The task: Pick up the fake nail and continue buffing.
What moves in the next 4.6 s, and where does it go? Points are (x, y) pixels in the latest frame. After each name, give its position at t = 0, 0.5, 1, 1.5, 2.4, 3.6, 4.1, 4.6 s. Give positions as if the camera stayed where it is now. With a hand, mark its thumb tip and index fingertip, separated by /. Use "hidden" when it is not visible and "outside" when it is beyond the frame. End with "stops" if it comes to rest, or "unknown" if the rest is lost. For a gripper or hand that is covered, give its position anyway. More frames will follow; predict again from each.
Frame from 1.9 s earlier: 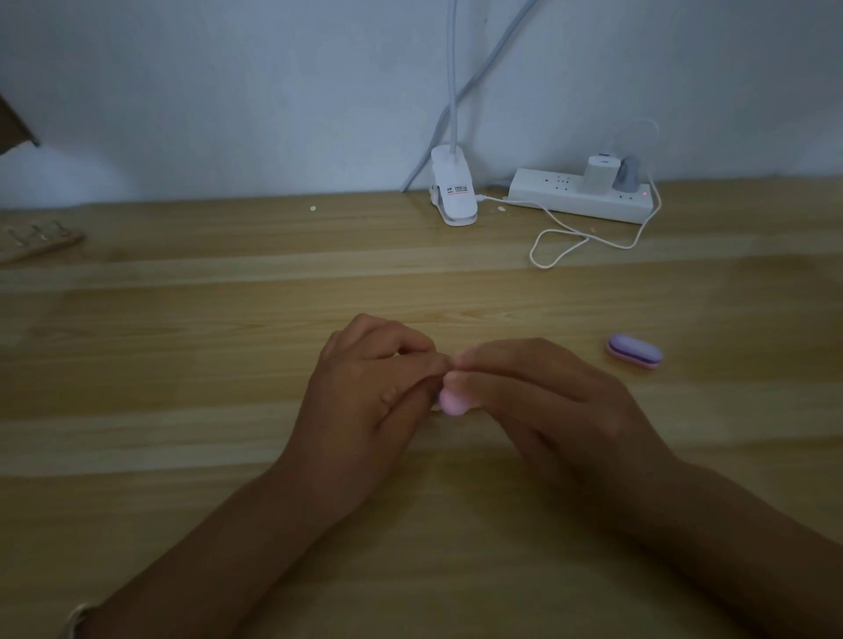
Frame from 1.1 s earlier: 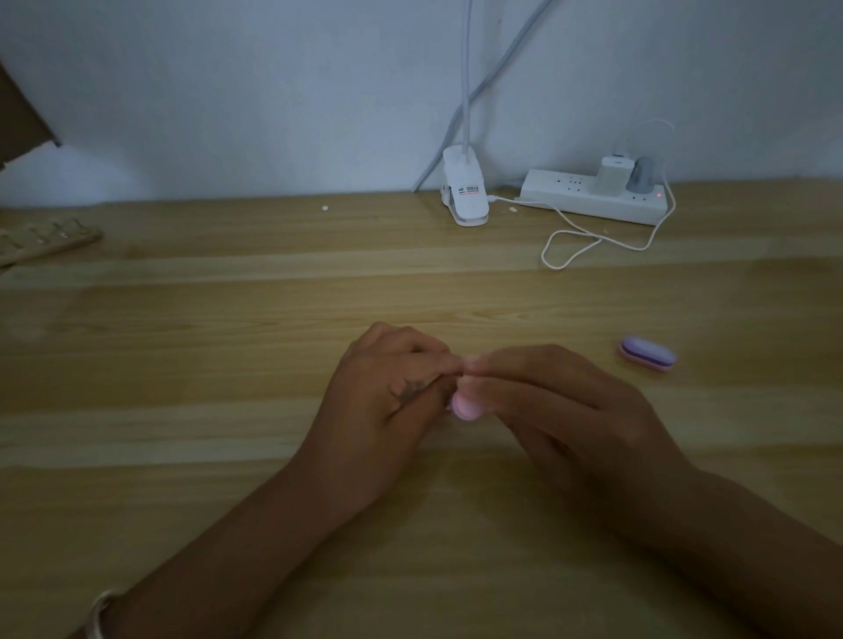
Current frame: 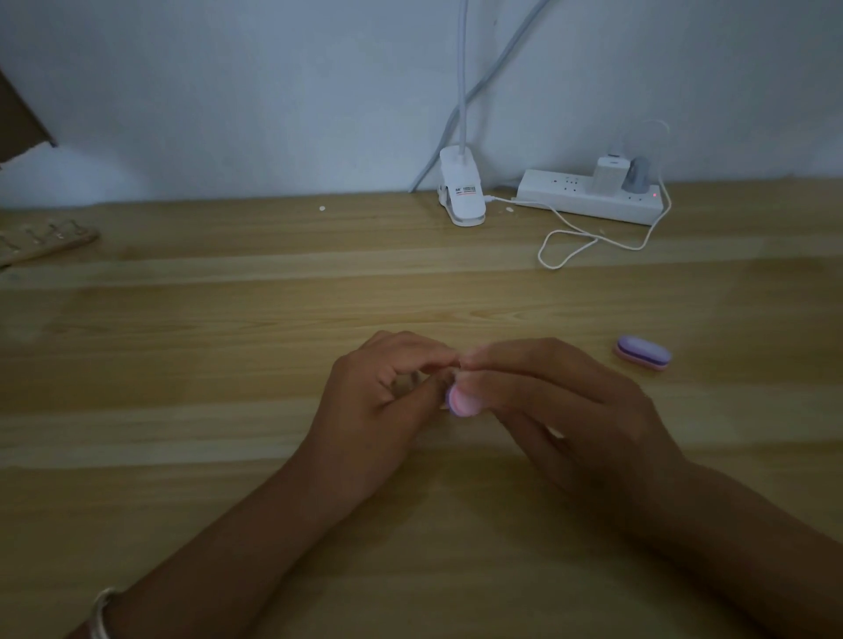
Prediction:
pink and purple nail buffer block: (464, 398) (475, 383) (481, 378) (474, 385) (455, 403) (476, 390) (480, 390) (490, 377)
right hand: (496, 380)/(469, 369) (503, 368)/(478, 364) (509, 360)/(485, 361) (507, 367)/(478, 348) (462, 411)/(434, 388) (503, 379)/(473, 367) (509, 378)/(476, 368) (521, 365)/(492, 362)

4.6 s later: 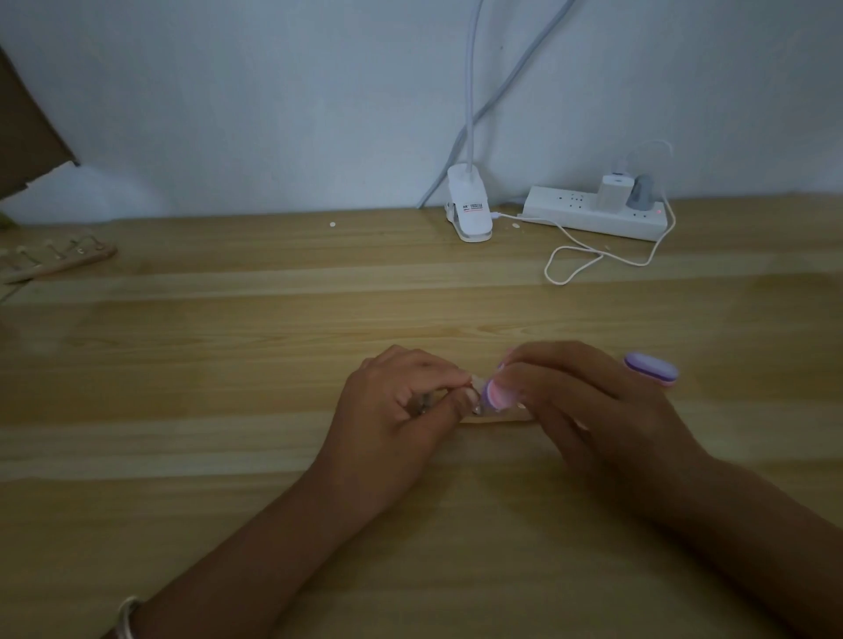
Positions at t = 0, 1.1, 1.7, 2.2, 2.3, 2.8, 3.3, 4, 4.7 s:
pink and purple nail buffer block: (499, 393) (486, 405) (494, 397) (505, 385) (489, 404) (533, 353) (486, 417) (507, 399) (509, 389)
left hand: (479, 391)/(481, 381) (477, 386)/(489, 375) (470, 387)/(483, 374) (490, 391)/(498, 381) (489, 394)/(501, 385) (477, 377)/(499, 400) (478, 390)/(482, 433) stops
right hand: (529, 381)/(501, 378) (512, 385)/(491, 393) (516, 384)/(505, 376) (531, 371)/(510, 371) (525, 378)/(500, 382) (553, 352)/(536, 342) (530, 392)/(500, 372) (533, 381)/(502, 368) (536, 379)/(513, 352)

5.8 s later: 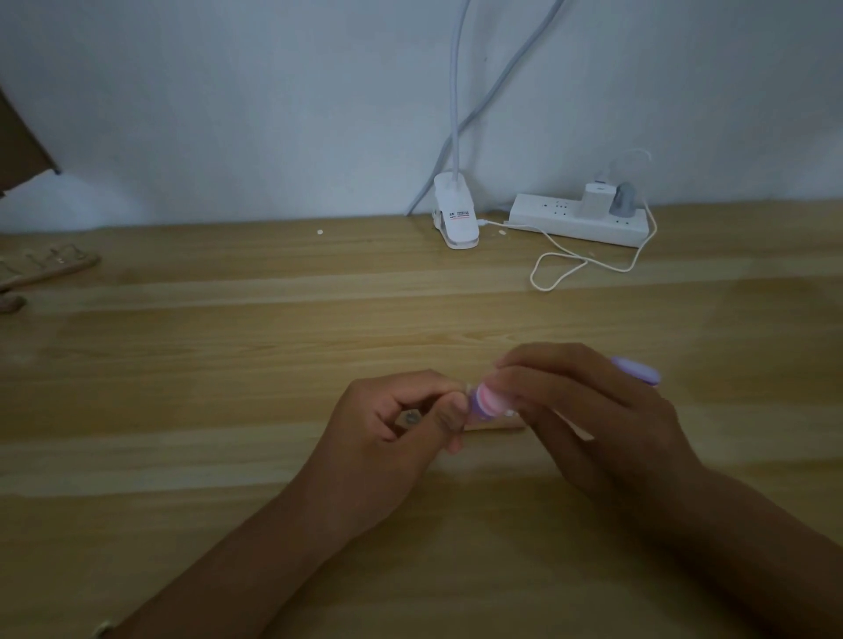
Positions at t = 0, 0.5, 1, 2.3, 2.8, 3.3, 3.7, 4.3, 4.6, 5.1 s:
pink and purple nail buffer block: (489, 401) (484, 405) (471, 424) (500, 382) (482, 391) (474, 398) (515, 356) (496, 396) (494, 403) (502, 386)
left hand: (466, 397)/(474, 422) (477, 401)/(486, 418) (459, 391)/(461, 440) (460, 403)/(469, 430) (473, 417)/(485, 429) (468, 420)/(488, 430) (469, 409)/(489, 423) (478, 406)/(491, 440) (471, 409)/(482, 452) (475, 411)/(481, 455)
right hand: (519, 382)/(489, 368) (516, 382)/(486, 378) (506, 397)/(474, 390) (526, 378)/(507, 356) (517, 379)/(492, 368) (508, 384)/(481, 379) (539, 358)/(522, 344) (521, 386)/(494, 366) (517, 388)/(495, 368) (524, 376)/(508, 364)

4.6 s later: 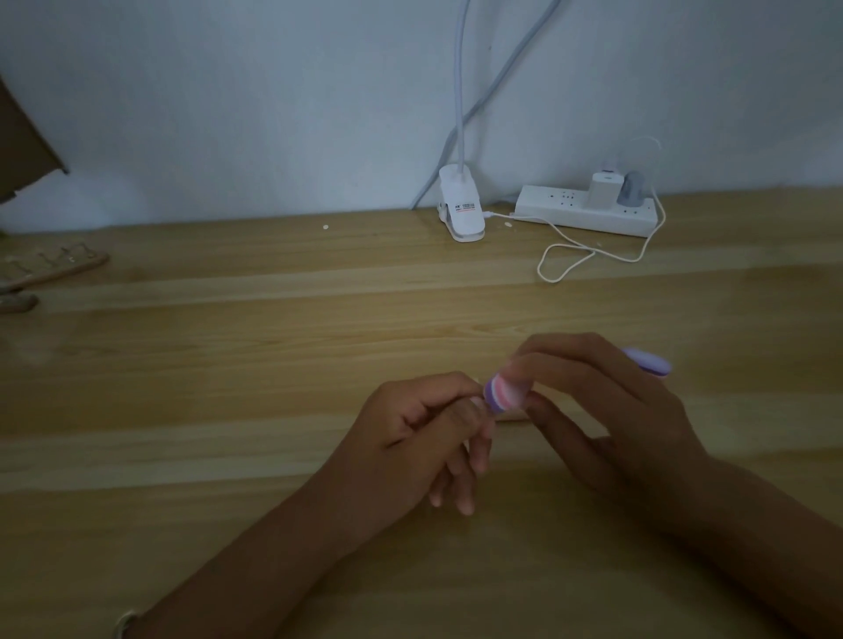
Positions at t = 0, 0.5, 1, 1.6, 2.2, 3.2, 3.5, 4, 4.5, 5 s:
pink and purple nail buffer block: (504, 393) (511, 377) (504, 383) (511, 384) (512, 376) (500, 388) (490, 403) (502, 381) (487, 410) (479, 418)
left hand: (481, 399)/(493, 441) (486, 401)/(492, 444) (474, 389)/(473, 435) (476, 399)/(468, 450) (461, 402)/(443, 445) (480, 400)/(477, 441) (494, 400)/(484, 445) (486, 402)/(497, 438) (482, 408)/(505, 402) (495, 418)/(508, 410)
right hand: (527, 378)/(505, 359) (534, 367)/(517, 354) (525, 372)/(507, 357) (529, 377)/(511, 364) (533, 374)/(516, 354) (525, 378)/(506, 352) (517, 386)/(497, 362) (525, 379)/(503, 351) (517, 393)/(495, 377) (513, 396)/(481, 391)

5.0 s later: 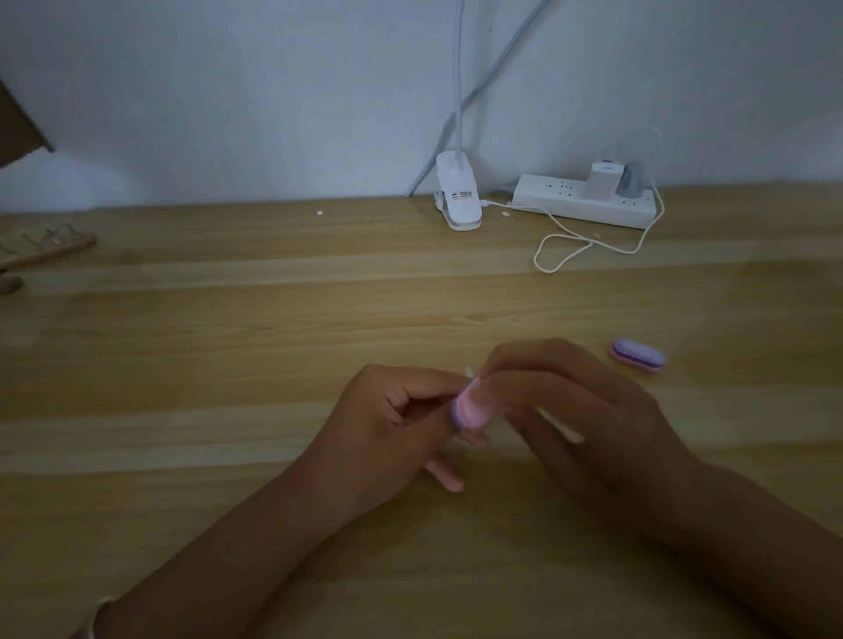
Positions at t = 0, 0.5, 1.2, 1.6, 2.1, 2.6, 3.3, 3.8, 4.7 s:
pink and purple nail buffer block: (470, 407) (498, 379) (498, 386) (488, 408) (512, 362) (497, 401) (486, 398) (482, 401) (477, 408)
fake nail on small metal stand: (475, 385) (475, 384) (474, 384) (474, 386) (473, 387) (465, 408) hidden hidden (470, 377)
left hand: (487, 407)/(500, 399) (470, 395)/(490, 401) (472, 387)/(490, 416) (475, 392)/(498, 426) (471, 386)/(483, 432) (472, 405)/(464, 450) (484, 401)/(489, 419) (476, 399)/(494, 393) (464, 383)/(486, 410)
right hand: (506, 385)/(474, 380) (521, 370)/(496, 353) (523, 373)/(502, 355) (514, 384)/(492, 370) (536, 353)/(512, 333) (518, 389)/(488, 377) (527, 369)/(496, 346) (516, 379)/(479, 368) (509, 383)/(484, 367)

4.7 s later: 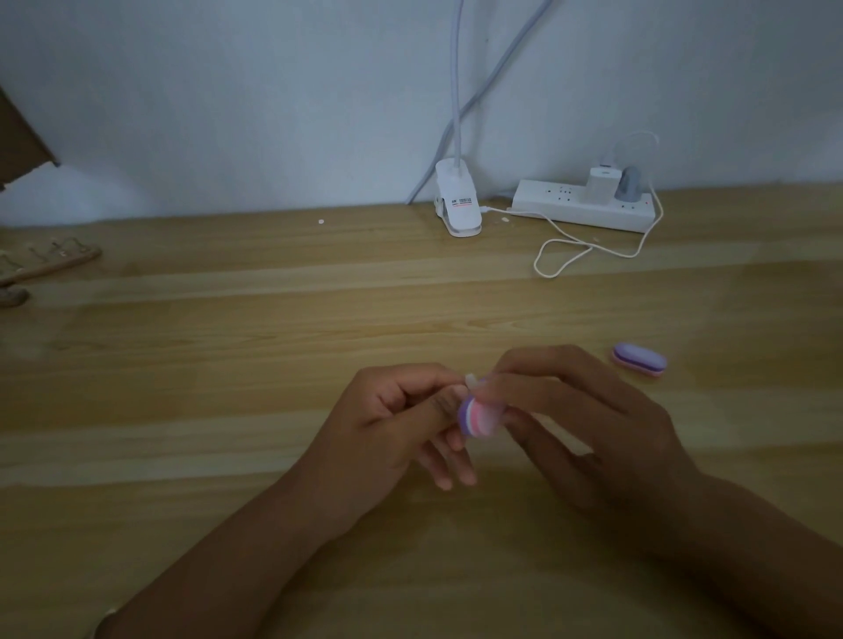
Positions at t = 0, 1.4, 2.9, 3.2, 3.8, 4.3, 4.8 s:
pink and purple nail buffer block: (479, 415) (499, 386) (461, 426) (459, 429) (476, 411) (522, 348) (516, 354)
fake nail on small metal stand: (472, 385) (460, 392) hidden hidden (471, 378) (435, 341) (456, 389)
left hand: (466, 390)/(489, 417) (455, 383)/(431, 429) (487, 401)/(502, 395) (472, 396)/(490, 381) (465, 387)/(490, 390) (438, 355)/(442, 333) (458, 396)/(461, 389)
right hand: (511, 389)/(485, 374) (529, 369)/(503, 361) (516, 399)/(469, 375) (498, 408)/(458, 399) (511, 391)/(486, 370) (527, 365)/(526, 347) (525, 374)/(522, 350)

